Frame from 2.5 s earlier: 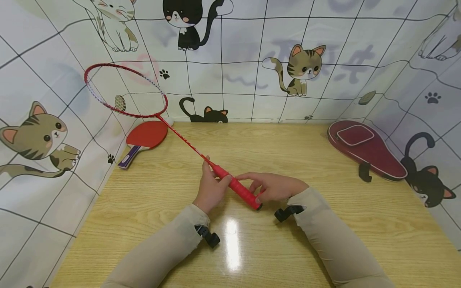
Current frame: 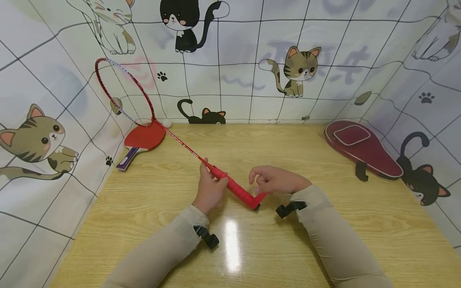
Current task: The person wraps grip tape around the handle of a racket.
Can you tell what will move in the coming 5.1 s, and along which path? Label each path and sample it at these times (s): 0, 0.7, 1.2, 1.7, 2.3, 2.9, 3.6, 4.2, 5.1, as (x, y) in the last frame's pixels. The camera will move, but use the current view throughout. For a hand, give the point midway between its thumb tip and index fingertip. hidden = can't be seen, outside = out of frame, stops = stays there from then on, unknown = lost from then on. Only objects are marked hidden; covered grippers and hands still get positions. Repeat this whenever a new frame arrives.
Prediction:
red grip tape: (246, 198) (245, 199) (243, 199) (243, 199) (241, 198) (241, 197) (235, 203) (237, 189) (240, 191)
right hand: (256, 187) (258, 177) (250, 190) (252, 199) (251, 204) (248, 201) (234, 207) (230, 216) (250, 194)

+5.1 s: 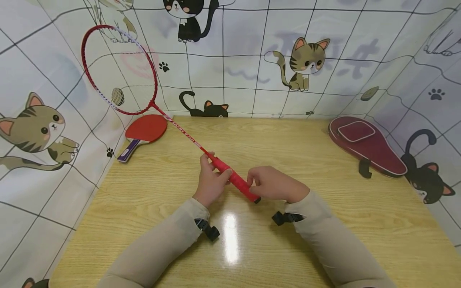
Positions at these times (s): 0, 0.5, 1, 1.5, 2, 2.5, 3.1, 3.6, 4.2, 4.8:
right hand: (253, 189) (265, 196) (264, 195) (262, 196) (260, 198) (260, 198) (261, 196) (262, 195) (255, 196) (255, 197)

